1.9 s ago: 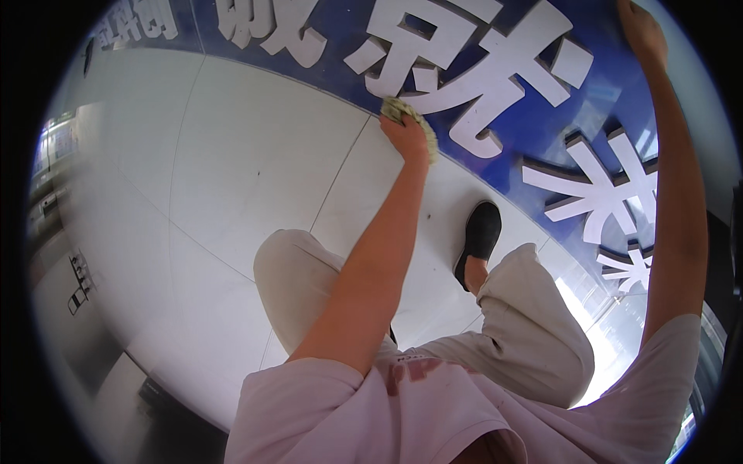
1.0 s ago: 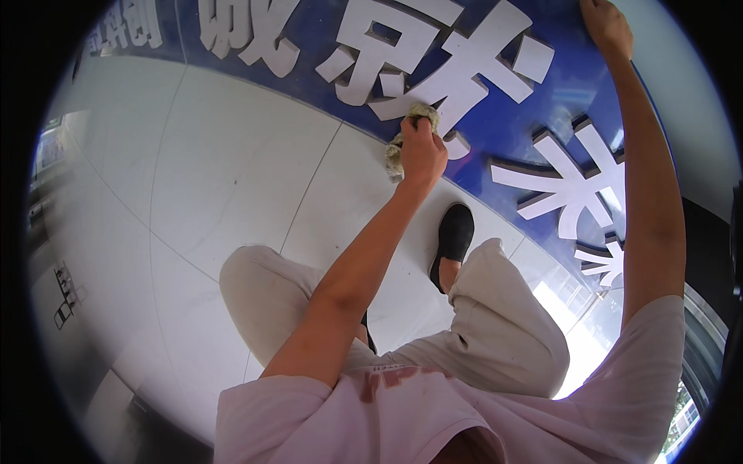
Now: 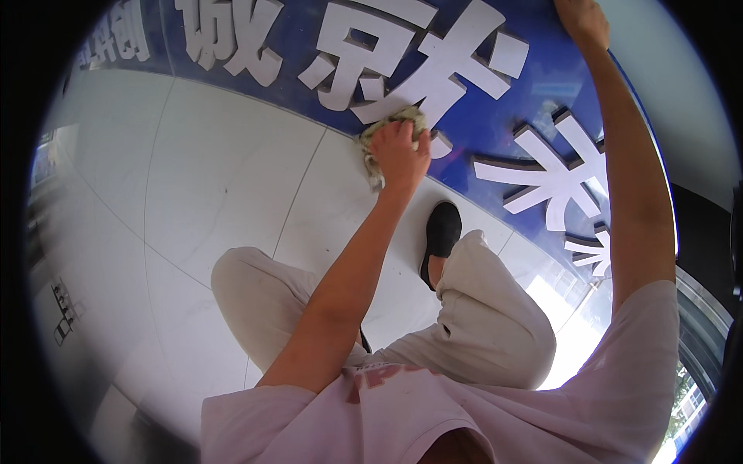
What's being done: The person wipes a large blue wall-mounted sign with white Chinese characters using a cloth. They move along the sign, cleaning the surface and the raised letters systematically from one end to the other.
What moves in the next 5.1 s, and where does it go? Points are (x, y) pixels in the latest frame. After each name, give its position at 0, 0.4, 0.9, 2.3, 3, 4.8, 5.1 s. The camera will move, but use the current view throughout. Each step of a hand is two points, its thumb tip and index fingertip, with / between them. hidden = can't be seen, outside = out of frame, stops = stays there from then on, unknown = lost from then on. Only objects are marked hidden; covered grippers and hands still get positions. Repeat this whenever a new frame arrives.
olive green cleaning cloth: (389, 131) (392, 133) (404, 146) (404, 145) (365, 165) (299, 74) outside
left hand: (423, 129)/(405, 124) (408, 142)/(399, 123) (445, 159)/(437, 134) (440, 158)/(445, 143) (331, 165)/(333, 162) (291, 62)/(296, 65) outside
right hand: outside outside outside outside outside outside/(563, 18) (560, 1)/(566, 24)

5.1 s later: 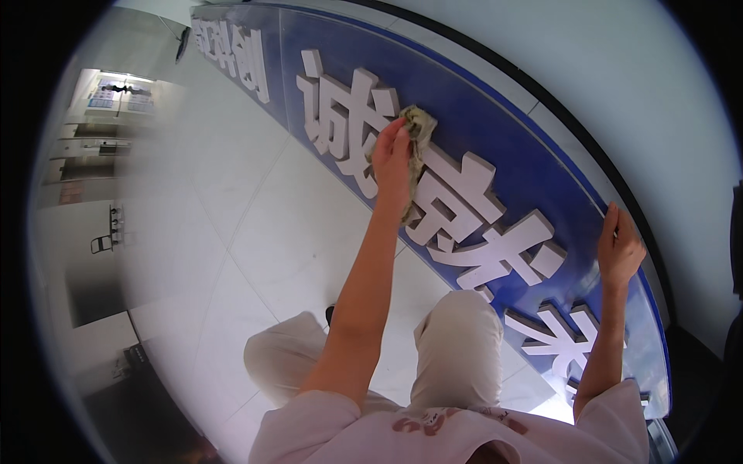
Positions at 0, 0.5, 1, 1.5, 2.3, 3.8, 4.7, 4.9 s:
olive green cleaning cloth: (413, 142) (419, 157) (393, 181) (402, 187) (411, 192) (412, 212) (457, 206) (445, 193)
left hand: (402, 138)/(405, 133) (412, 144)/(415, 139) (420, 184)/(425, 174) (444, 211)/(442, 198) (413, 195)/(449, 182) (377, 167)/(385, 165) (442, 200)/(454, 190) (425, 179)/(435, 172)
right hand: (614, 205)/(612, 226) (615, 197)/(616, 212) (635, 186)/(624, 208) (639, 191)/(631, 205) (627, 186)/(624, 199) (438, 252)/(444, 224) (473, 235)/(481, 214) (463, 223)/(472, 203)

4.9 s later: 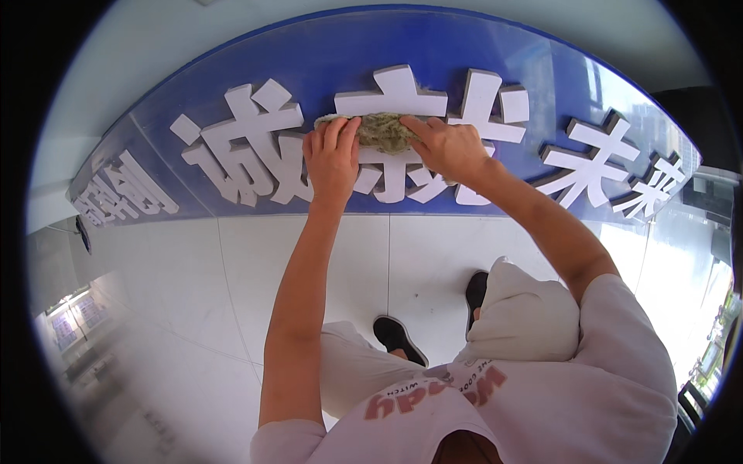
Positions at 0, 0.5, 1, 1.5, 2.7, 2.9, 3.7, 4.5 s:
olive green cleaning cloth: (381, 132) (370, 131) (381, 135) (413, 134) (422, 77) (459, 87) (424, 24) (357, 88)
left hand: (354, 136)/(357, 122) (333, 123)/(329, 131) (328, 126)/(320, 133) (396, 154)/(387, 152) (347, 170)/(352, 162) (337, 183)/(341, 177) (352, 188)/(353, 180) (341, 208)/(340, 202)
right hand: (418, 143)/(410, 122) (417, 140)/(397, 126) (433, 150)/(407, 121) (455, 144)/(437, 117) (443, 91)/(426, 65) (488, 84)/(474, 58) (442, 41)/(407, 33) (374, 97)/(382, 80)

